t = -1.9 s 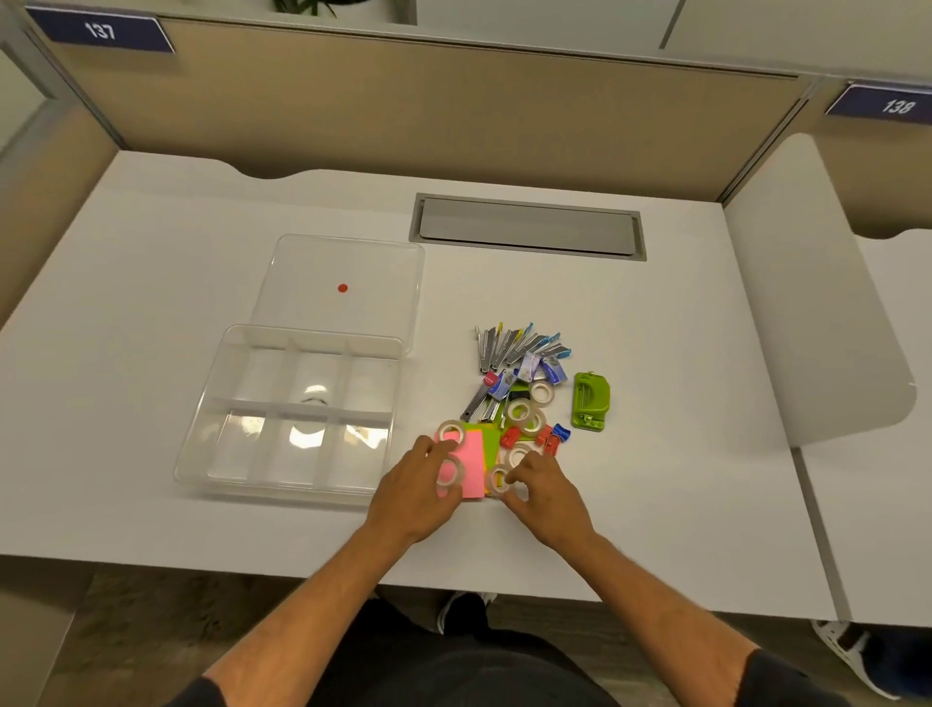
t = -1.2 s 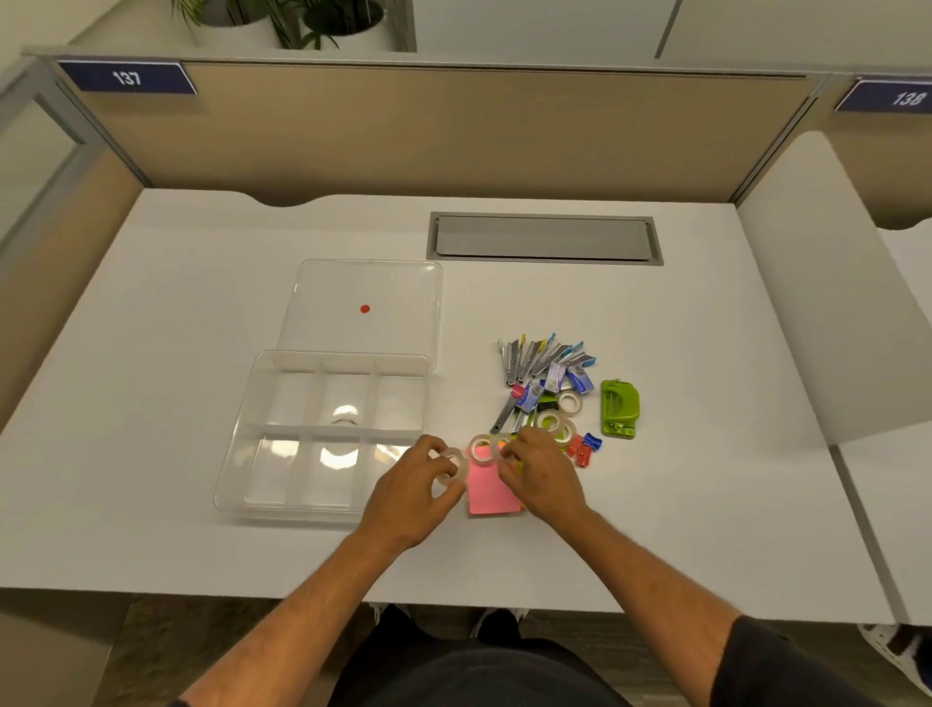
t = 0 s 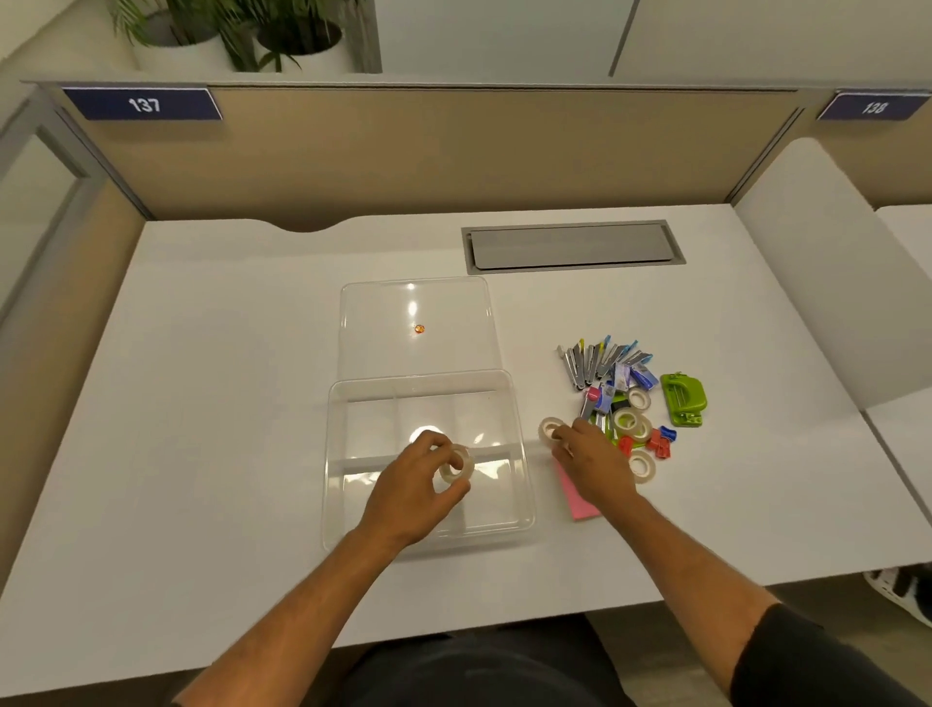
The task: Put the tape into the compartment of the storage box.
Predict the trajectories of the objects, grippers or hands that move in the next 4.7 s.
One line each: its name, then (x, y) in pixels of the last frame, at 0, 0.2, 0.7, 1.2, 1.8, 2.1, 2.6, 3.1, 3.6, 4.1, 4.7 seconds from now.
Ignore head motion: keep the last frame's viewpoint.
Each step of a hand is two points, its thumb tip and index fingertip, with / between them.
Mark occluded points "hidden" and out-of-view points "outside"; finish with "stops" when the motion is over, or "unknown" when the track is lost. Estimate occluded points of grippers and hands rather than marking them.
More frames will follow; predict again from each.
clear tape roll: (456, 462) (422, 476) (360, 489) (359, 496) hidden hidden hidden hidden hidden hidden (354, 492)
clear tape roll: (552, 430) (524, 426) (423, 440) (392, 450) (361, 459) (369, 458) (369, 480) (378, 485) stops
clear tape roll: hidden hidden hidden hidden (351, 473) (341, 492) (344, 501) (354, 511) (365, 503) (365, 507) (355, 519)
left hand: (470, 479)/(460, 471) (433, 495)/(418, 465) (365, 507)/(355, 461) (361, 511)/(337, 435) (380, 486)/(353, 448) (366, 496)/(343, 462) (350, 525)/(329, 487) (363, 532)/(352, 494) (363, 533)/(361, 499) (358, 527)/(364, 484) (449, 502)/(444, 466)
right hand: (556, 442)/(557, 437) (522, 445)/(525, 437) (430, 459)/(429, 444) (398, 465)/(398, 453) (357, 479)/(351, 480) (367, 463)/(368, 479) (374, 489)/(379, 480) (391, 501)/(390, 488) (403, 481)/(398, 474) (420, 475)/(415, 471) (490, 484)/(483, 449)

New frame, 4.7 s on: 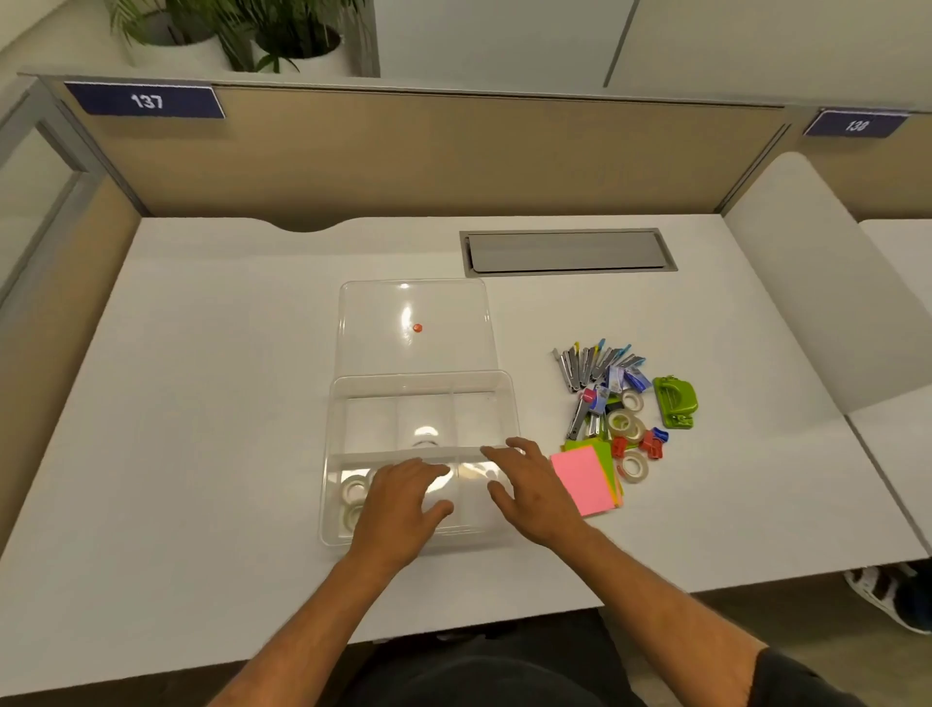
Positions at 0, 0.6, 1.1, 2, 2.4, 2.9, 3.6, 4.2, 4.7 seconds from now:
clear tape roll: (620, 421) (620, 421) (625, 419) (625, 444) (603, 449) (592, 458) (597, 465) (591, 471) (589, 479)
left hand: (452, 499)/(446, 463) (598, 482)/(593, 454) (613, 472)/(602, 446) (636, 459)/(625, 450) (620, 469)/(608, 456) (615, 481)/(601, 460) (622, 486)/(594, 444) (615, 490)/(586, 445) (612, 499)/(584, 454)
right hand: (492, 482)/(485, 447) (632, 439)/(625, 429) (640, 428)/(630, 422) (653, 437)/(641, 428) (658, 414)/(643, 408) (652, 415)/(645, 412) (647, 432)/(637, 422) (646, 473)/(637, 462) (648, 478)/(644, 467)

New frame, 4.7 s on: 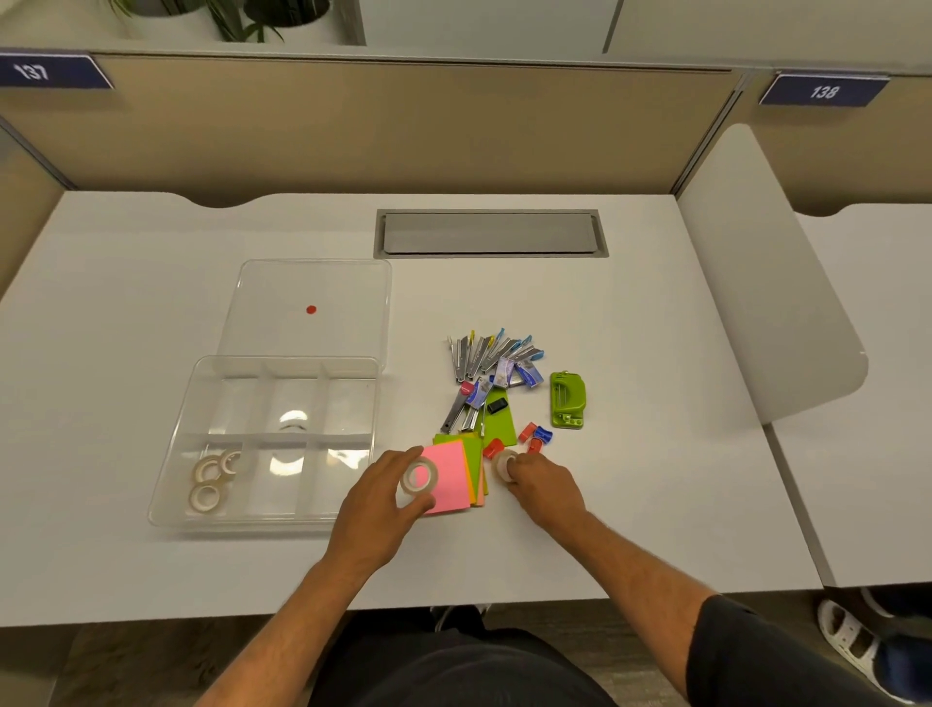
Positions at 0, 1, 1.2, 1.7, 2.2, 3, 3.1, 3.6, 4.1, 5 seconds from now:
clear tape roll: (419, 477) (306, 457) (259, 465) (189, 473) (166, 475) (162, 472) (158, 472) (172, 470) (196, 461) (187, 465)
clear tape roll: (505, 465) (350, 443) (306, 451) (278, 455) (270, 462) (268, 460) (270, 461) (266, 457) (283, 455) (275, 453)
left hand: (435, 499)/(417, 450) (322, 487)/(314, 438) (281, 491)/(270, 442) (216, 496)/(201, 452) (191, 496)/(179, 451) (182, 495)/(169, 450) (179, 495)/(165, 449) (192, 490)/(190, 450) (214, 478)/(202, 434) (207, 481)/(194, 440)
right hand: (510, 478)/(512, 466) (313, 471)/(311, 474) (272, 467)/(270, 476) (242, 463)/(261, 479) (248, 463)/(275, 459) (267, 469)/(271, 458) (271, 478)/(274, 466) (258, 480)/(262, 468) (267, 475)/(280, 462) (246, 467)/(264, 466)

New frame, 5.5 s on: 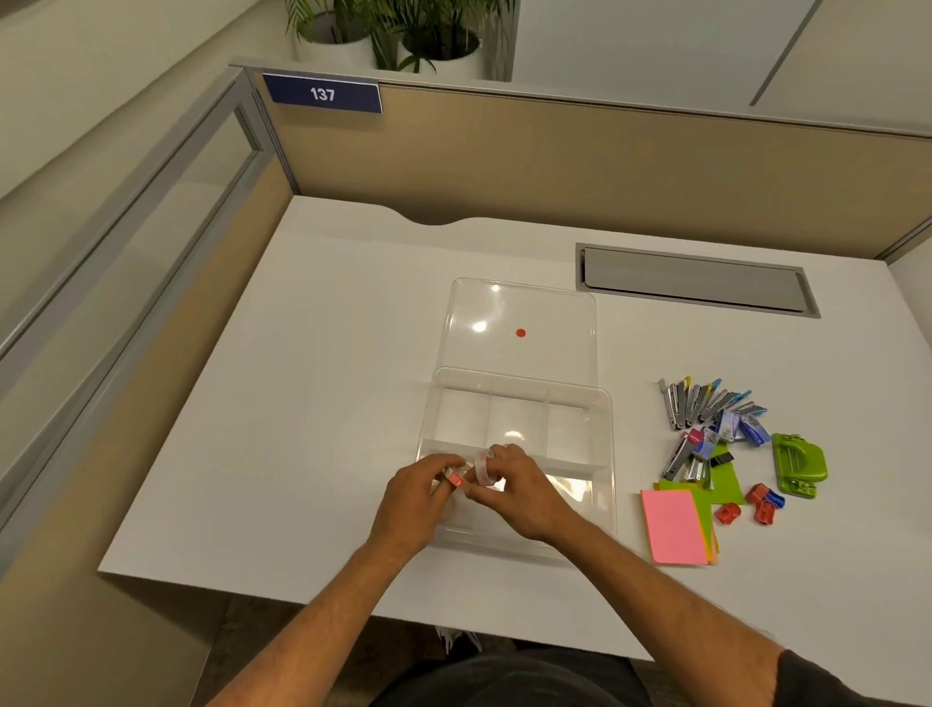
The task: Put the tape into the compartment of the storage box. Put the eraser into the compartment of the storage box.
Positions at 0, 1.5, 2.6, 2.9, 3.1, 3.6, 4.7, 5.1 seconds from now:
clear tape roll: (484, 471) (463, 512) stops
left hand: (461, 477)/(464, 461) (434, 493)/(428, 484) (435, 505)/(440, 495) (469, 505)/(469, 477) (523, 514)/(522, 470) (668, 527)/(656, 460) (722, 524)/(741, 490) (722, 526)/(730, 500)
right hand: (461, 483)/(471, 495) (472, 494)/(467, 492) (505, 512)/(497, 491) (514, 514)/(509, 475) (536, 515)/(545, 460) (660, 512)/(681, 452) (786, 524)/(793, 476) (794, 514)/(777, 482)

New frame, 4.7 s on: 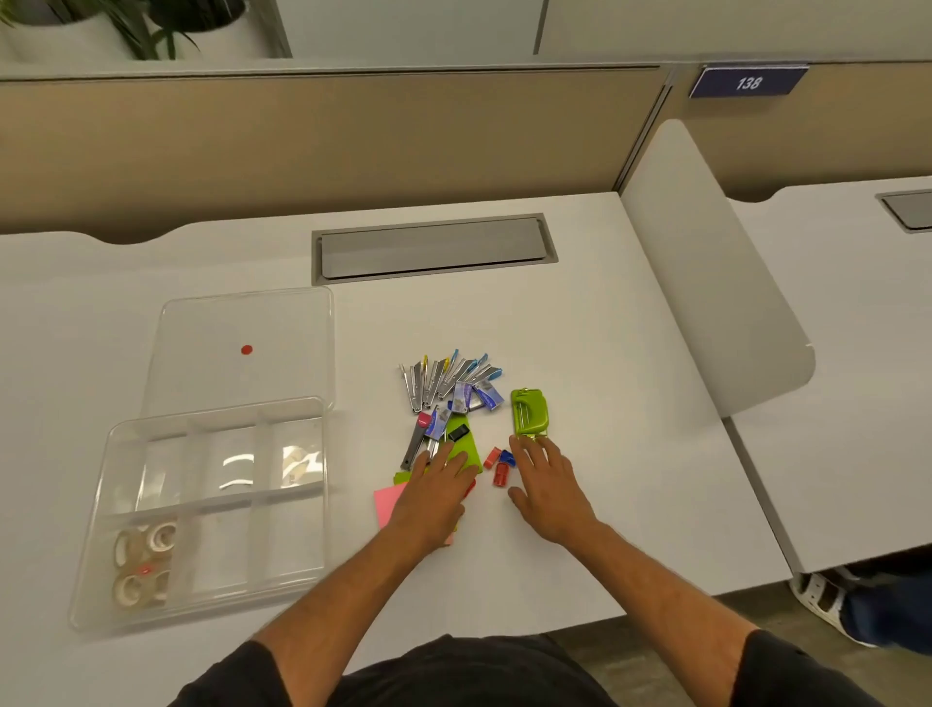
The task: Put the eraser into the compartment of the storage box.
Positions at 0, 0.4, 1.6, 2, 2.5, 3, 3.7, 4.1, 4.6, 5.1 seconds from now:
red pencil sharpener: (470, 485) hidden (457, 465) (458, 470) (451, 478) (441, 482) (379, 496) (255, 522) (206, 548) (212, 536)
red pencil sharpener: (501, 474) (501, 474) (501, 474) (501, 474) (501, 474) (490, 487) (422, 483) (342, 493) (275, 524) (265, 534)
blue pencil sharpener: (507, 458) (507, 457) (470, 467) (470, 467) (506, 466) (501, 490) (413, 495) (352, 498) (286, 531) (277, 539)
left hand: (456, 502)/(474, 461) (458, 503)/(468, 474) (463, 483)/(459, 452) (468, 492)/(463, 454) (464, 498)/(454, 468) (454, 502)/(445, 471) (393, 517)/(382, 487) (268, 547)/(257, 518) (207, 574)/(193, 546) (192, 555)/(189, 527)
right hand: (511, 484)/(515, 435) (523, 470)/(510, 441) (471, 479)/(482, 437) (466, 482)/(482, 434) (495, 477)/(495, 459) (484, 501)/(491, 468) (426, 493)/(421, 469) (344, 505)/(344, 472) (277, 541)/(282, 502) (268, 549)/(276, 509)

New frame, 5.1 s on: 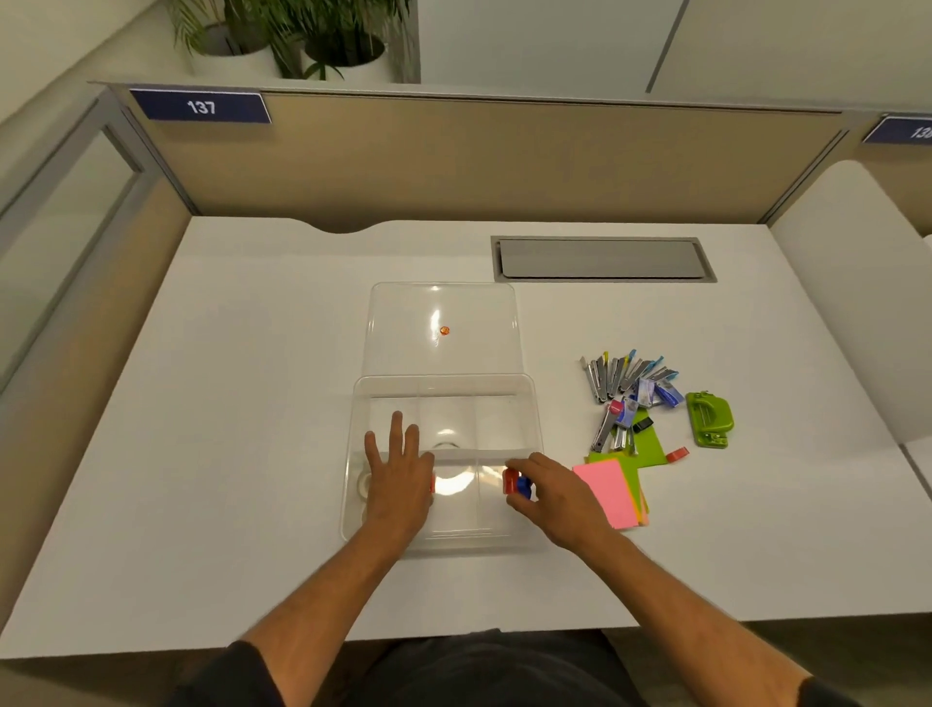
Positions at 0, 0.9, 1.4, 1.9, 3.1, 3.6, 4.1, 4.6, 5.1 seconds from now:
red pencil sharpener: (510, 481) (425, 476) (414, 487) (426, 489) hidden (425, 515) stops
blue pencil sharpener: (524, 485) (459, 481) hidden hidden hidden (459, 480) stops
left hand: (421, 497)/(417, 472) (437, 485)/(430, 465) (431, 484)/(422, 484) (430, 486)/(431, 478) (499, 490)/(491, 450) (623, 486)/(604, 443) (654, 462)/(643, 430) (648, 429)/(653, 412) (645, 437)/(653, 423)
right hand: (508, 496)/(508, 463) (445, 499)/(458, 472) (458, 494)/(459, 481) (463, 487)/(459, 479) (534, 486)/(528, 453) (653, 484)/(644, 446) (698, 461)/(683, 437) (688, 459)/(672, 454) (698, 439)/(681, 436)

